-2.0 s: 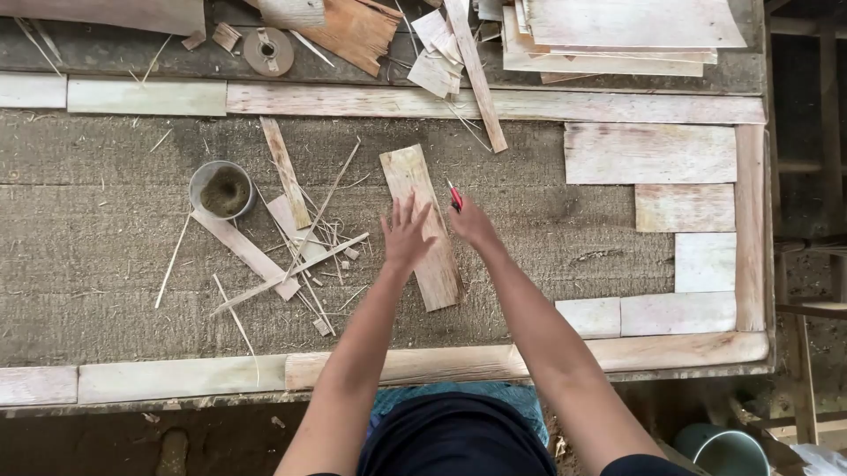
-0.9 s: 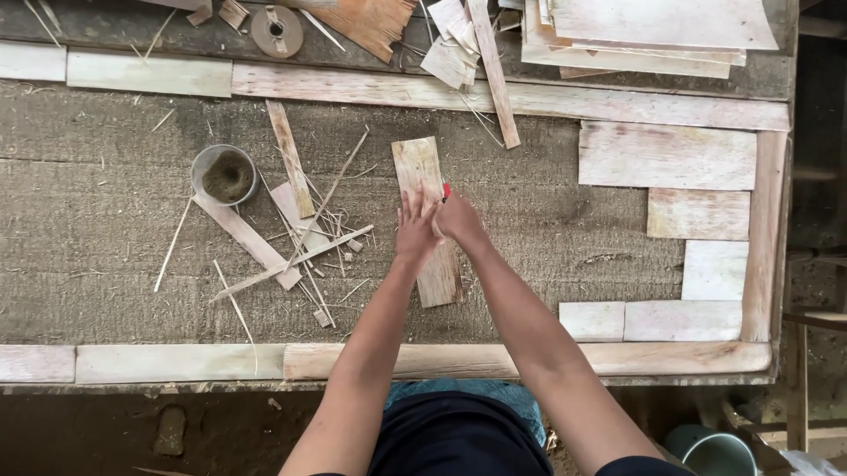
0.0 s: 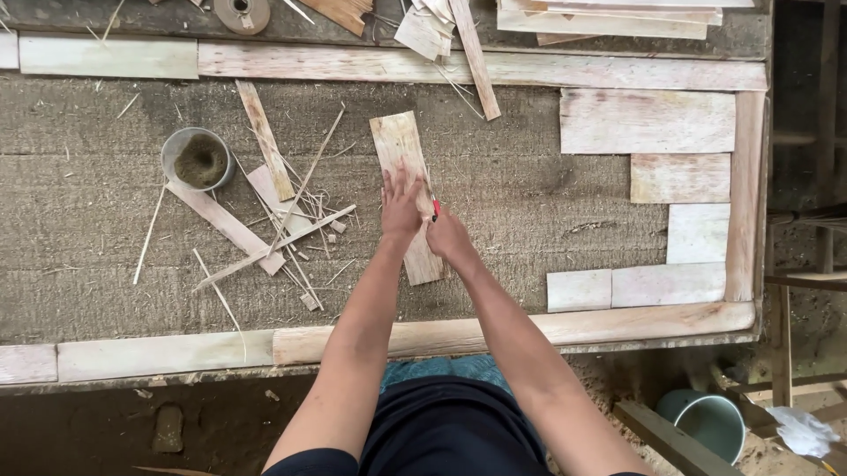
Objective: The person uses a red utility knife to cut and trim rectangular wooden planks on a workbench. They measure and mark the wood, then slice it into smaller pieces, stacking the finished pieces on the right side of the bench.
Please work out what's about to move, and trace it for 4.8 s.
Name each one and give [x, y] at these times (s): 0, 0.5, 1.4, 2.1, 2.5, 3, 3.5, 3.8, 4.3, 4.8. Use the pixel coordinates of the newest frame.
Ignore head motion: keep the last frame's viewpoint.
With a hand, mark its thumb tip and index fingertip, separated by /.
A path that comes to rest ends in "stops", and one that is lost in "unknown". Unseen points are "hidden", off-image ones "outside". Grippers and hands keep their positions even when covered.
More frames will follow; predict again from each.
red utility knife: [435, 208] [439, 230] [445, 241] [448, 260] [456, 285] [478, 284] [453, 241] [442, 244] [394, 257] [439, 229]
wide pale wooden plank: [406, 198] [405, 200] [406, 198] [405, 197] [408, 195] [408, 202] [407, 204] [409, 204] [360, 195] [378, 218]
left hand: [423, 218]/[422, 178] [425, 220]/[419, 180] [433, 237]/[437, 203] [427, 236]/[434, 201] [431, 234]/[435, 199] [419, 244]/[418, 211] [406, 254]/[391, 238] [404, 243]/[388, 235] [350, 212]/[381, 206] [381, 219]/[389, 222]
right hand: [426, 225]/[437, 224] [428, 247]/[438, 246] [432, 259]/[444, 258] [439, 275]/[449, 272] [448, 303]/[457, 298] [464, 305]/[472, 299] [432, 259]/[441, 259] [421, 261]/[432, 262] [376, 279]/[386, 269] [413, 233]/[419, 244]

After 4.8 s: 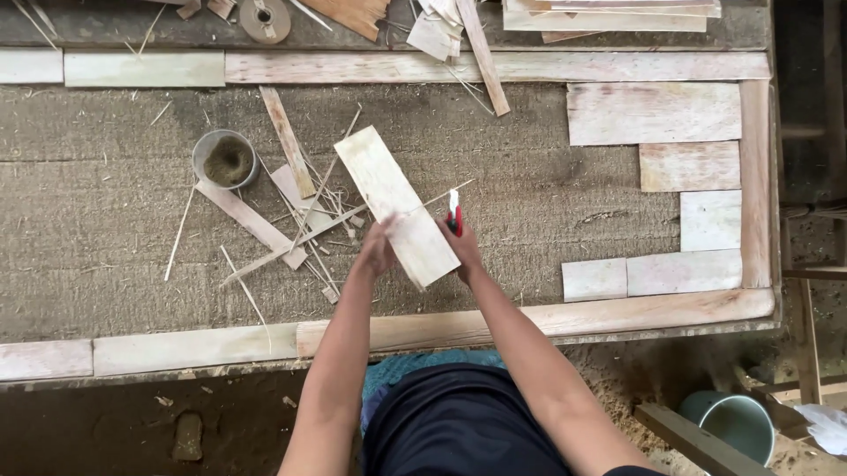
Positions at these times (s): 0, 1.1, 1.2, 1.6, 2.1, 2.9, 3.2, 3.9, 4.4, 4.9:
red utility knife: [455, 217] [537, 206] [553, 226] [579, 266] [569, 282] [539, 286] [578, 264] [499, 259] [482, 246] [579, 259]
wide pale wooden plank: [396, 208] [429, 245] [432, 257] [474, 280] [476, 288] [472, 288] [481, 291] [472, 288] stops
left hand: [399, 208]/[406, 212] [418, 254]/[412, 233] [426, 277]/[418, 240] [471, 304]/[466, 260] [420, 304]/[390, 282] [428, 309]/[401, 286] [429, 309]/[402, 286] [423, 308]/[395, 294] stops
right hand: [430, 222]/[436, 233] [510, 206]/[520, 210] [537, 223]/[542, 224] [559, 277]/[561, 270] [550, 299]/[558, 298] [540, 312]/[541, 312] [555, 280]/[557, 271] [494, 274]/[499, 267] [479, 259]/[484, 259] [565, 274]/[567, 279]

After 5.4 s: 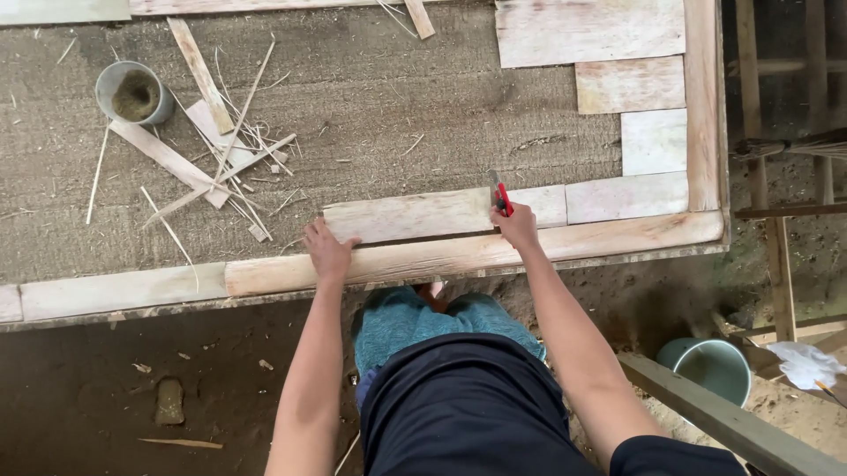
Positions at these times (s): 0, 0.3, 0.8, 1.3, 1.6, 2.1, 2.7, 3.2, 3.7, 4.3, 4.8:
red utility knife: [502, 200] [507, 205] [510, 202] [510, 203] [511, 204] [512, 203] [475, 191] [460, 172] [453, 179] stops
wide pale wooden plank: [408, 216] [414, 220] [417, 221] [418, 221] [419, 221] [419, 220] [388, 206] [368, 190] [361, 193] [361, 193] [357, 188]
narrow brown-stained wood strip: [200, 75] [200, 75] [200, 75] [200, 75] [200, 75] [200, 75] [200, 75] [200, 75] [188, 68] [186, 63] [183, 95]
left hand: [359, 243]/[325, 223] [366, 243]/[332, 223] [367, 246]/[335, 225] [351, 240]/[336, 224] [351, 242]/[336, 225] [352, 238]/[333, 225] [306, 208]/[301, 206] [229, 170]/[224, 158] [227, 113]/[197, 105] [210, 117]/[203, 108] [245, 142]/[241, 126]
right hand: [490, 213]/[492, 215] [496, 219]/[498, 219] [499, 217]/[500, 215] [501, 219]/[499, 214] [502, 221]/[499, 214] [502, 221]/[499, 214] [458, 211]/[469, 203] [444, 186]/[453, 182] [430, 195]/[444, 192] [428, 195]/[441, 193] [431, 188]/[438, 188]

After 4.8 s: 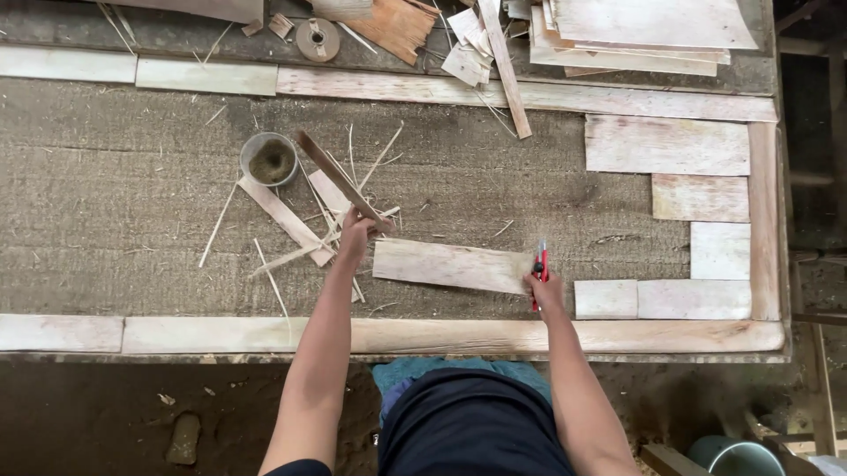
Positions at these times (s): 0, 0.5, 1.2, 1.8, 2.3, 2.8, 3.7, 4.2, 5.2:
red utility knife: [541, 267] [559, 252] [543, 244] [538, 248] [540, 248] [552, 240] [601, 215] [588, 224] [549, 214]
wide pale wooden plank: [453, 266] [471, 260] [455, 265] [451, 266] [453, 262] [463, 220] [501, 245] [488, 261] [465, 243]
narrow brown-stained wood strip: [337, 178] [443, 226] [332, 205] stops
narrow pale pink wood strip: [285, 219] [285, 219] [285, 219] [278, 219] [206, 220] [311, 215] [482, 199] [501, 217] [470, 220]
left hand: [375, 221]/[373, 206] [434, 256]/[435, 255] [324, 223]/[317, 220] [306, 228]/[278, 228] [228, 234]/[220, 232] [351, 199]/[332, 205] [494, 230]/[495, 224] [506, 247]/[505, 240] [492, 223]/[491, 221]
right hand: [525, 276]/[531, 276] [542, 264]/[547, 261] [525, 259]/[532, 255] [522, 258]/[527, 255] [524, 259]/[528, 254] [535, 248]/[541, 246] [575, 217]/[581, 218] [569, 235]/[573, 231] [536, 226]/[539, 224]

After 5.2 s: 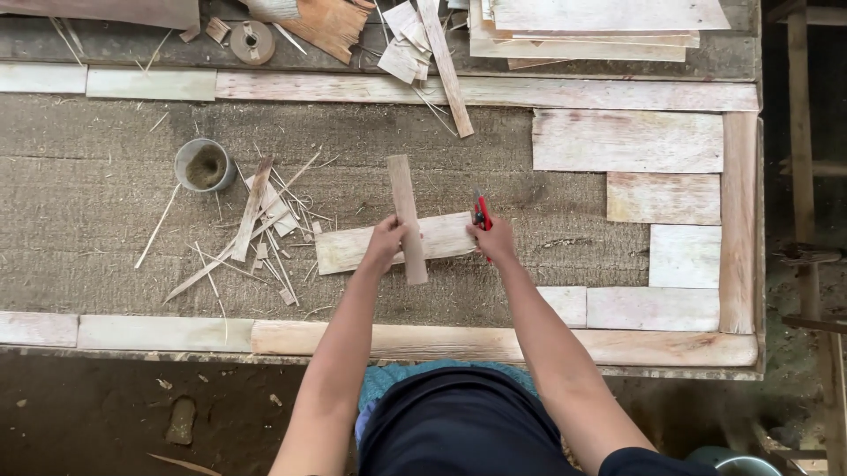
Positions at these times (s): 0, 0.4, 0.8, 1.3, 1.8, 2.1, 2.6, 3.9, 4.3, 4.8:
red utility knife: [482, 214] [490, 216] [479, 246] [476, 248] [473, 246] [487, 234] [483, 234] [469, 247] stops
narrow pale pink wood strip: [406, 219] [426, 228] [444, 234] [444, 233] [435, 232] stops
left hand: [412, 225]/[413, 222] [428, 234]/[423, 228] [444, 236]/[438, 231] [449, 242]/[443, 213] [441, 258]/[444, 223] [436, 259]/[440, 227] [437, 260]/[440, 226] [448, 260]/[440, 220] [441, 254]/[429, 232] [450, 256]/[440, 233]
right hand: [467, 227]/[473, 224] [471, 232]/[476, 230] [460, 263]/[468, 260] [459, 267]/[464, 264] [450, 265]/[458, 264] [467, 248]/[471, 246] [465, 251]/[474, 243] [445, 269]/[454, 266] stops

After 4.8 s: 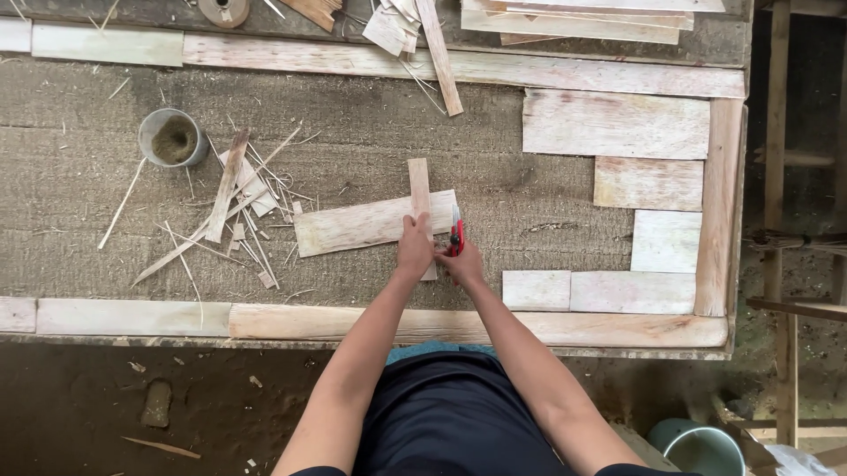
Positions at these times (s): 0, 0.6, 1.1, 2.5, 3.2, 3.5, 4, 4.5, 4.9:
red utility knife: [457, 235] [468, 234] [470, 233] [465, 235] [465, 235] [463, 235] [453, 213] [441, 209] [438, 208]
left hand: [436, 242]/[427, 218] [434, 244]/[430, 208] stops
right hand: [431, 258]/[444, 253] [442, 255]/[455, 249] [444, 256]/[457, 249] [443, 254]/[455, 248] [444, 252]/[456, 247] [441, 249]/[453, 248] [442, 227]/[449, 221] [434, 225]/[442, 222] [429, 225]/[438, 223]

